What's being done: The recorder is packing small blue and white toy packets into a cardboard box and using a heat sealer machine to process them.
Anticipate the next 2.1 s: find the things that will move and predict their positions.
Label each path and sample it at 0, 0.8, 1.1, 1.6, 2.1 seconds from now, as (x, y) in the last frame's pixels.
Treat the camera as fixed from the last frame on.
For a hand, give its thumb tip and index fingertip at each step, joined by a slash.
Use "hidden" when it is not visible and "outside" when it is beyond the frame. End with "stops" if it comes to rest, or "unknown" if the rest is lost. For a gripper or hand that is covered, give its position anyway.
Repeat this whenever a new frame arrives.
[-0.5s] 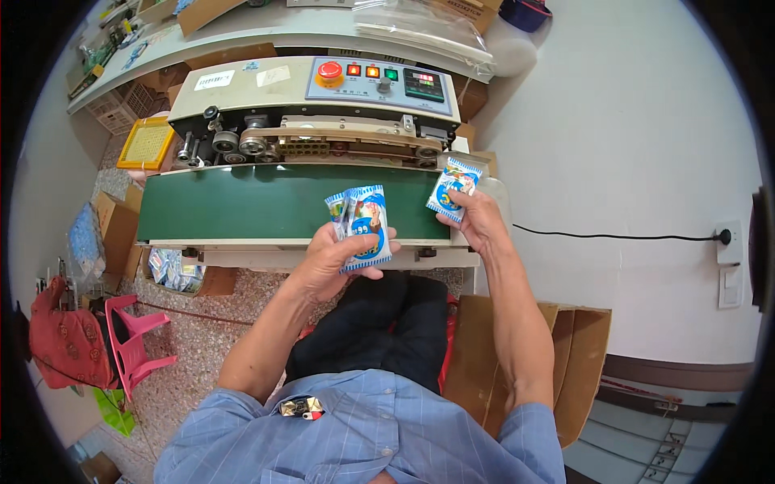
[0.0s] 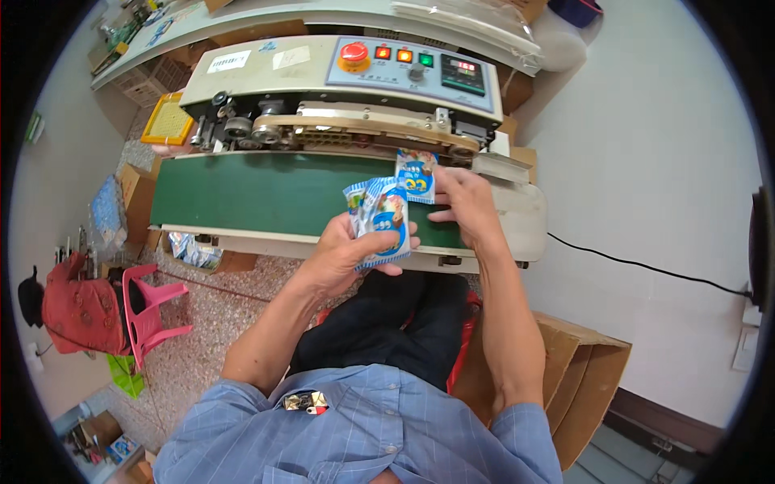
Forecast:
blue and white toy packet: (415, 175) (225, 175) (225, 175) hidden hidden
bunch of blue and white toy packets: (373, 219) (384, 248) (394, 245) (398, 249) (391, 246)
blue and white toy packet: (386, 223) (421, 255) (432, 254) (427, 248) (460, 246)
left hand: (395, 235)/(403, 215) (409, 258)/(410, 243) (421, 254)/(418, 239) (425, 260)/(422, 239) (401, 244)/(405, 230)
right hand: (438, 169)/(431, 175) (438, 263)/(438, 262) (450, 263)/(453, 263) (434, 264)/(445, 242) (477, 246)/(461, 234)

